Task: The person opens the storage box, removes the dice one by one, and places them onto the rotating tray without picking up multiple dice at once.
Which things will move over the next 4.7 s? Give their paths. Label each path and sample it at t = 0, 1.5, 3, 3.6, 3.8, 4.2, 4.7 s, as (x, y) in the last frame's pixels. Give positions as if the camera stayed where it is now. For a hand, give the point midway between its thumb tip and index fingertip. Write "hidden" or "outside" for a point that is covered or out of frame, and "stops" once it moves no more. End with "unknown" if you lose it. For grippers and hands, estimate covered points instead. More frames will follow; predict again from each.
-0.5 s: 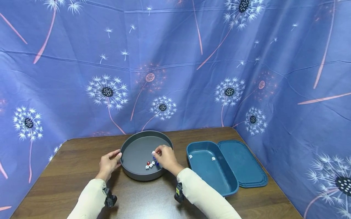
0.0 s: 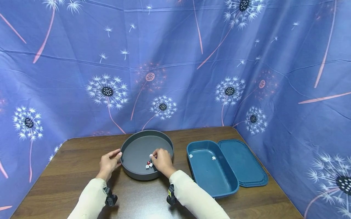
white die: (191, 156) hidden (191, 156) (192, 155) (193, 155) (194, 148) (170, 146)
right hand: (155, 158) (177, 147) (194, 158) (195, 159) (197, 157) (196, 150) (172, 148)

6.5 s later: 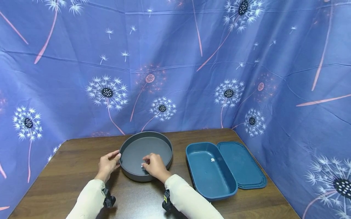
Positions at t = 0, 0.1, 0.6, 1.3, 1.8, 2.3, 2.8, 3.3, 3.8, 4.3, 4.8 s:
white die: (213, 159) (213, 159) (213, 159) hidden hidden hidden hidden hidden (177, 145) (156, 146) (146, 152)
right hand: (145, 164) (145, 163) (160, 154) (200, 149) (208, 155) (213, 159) (213, 160) (208, 156) (179, 147) (158, 147) (147, 153)

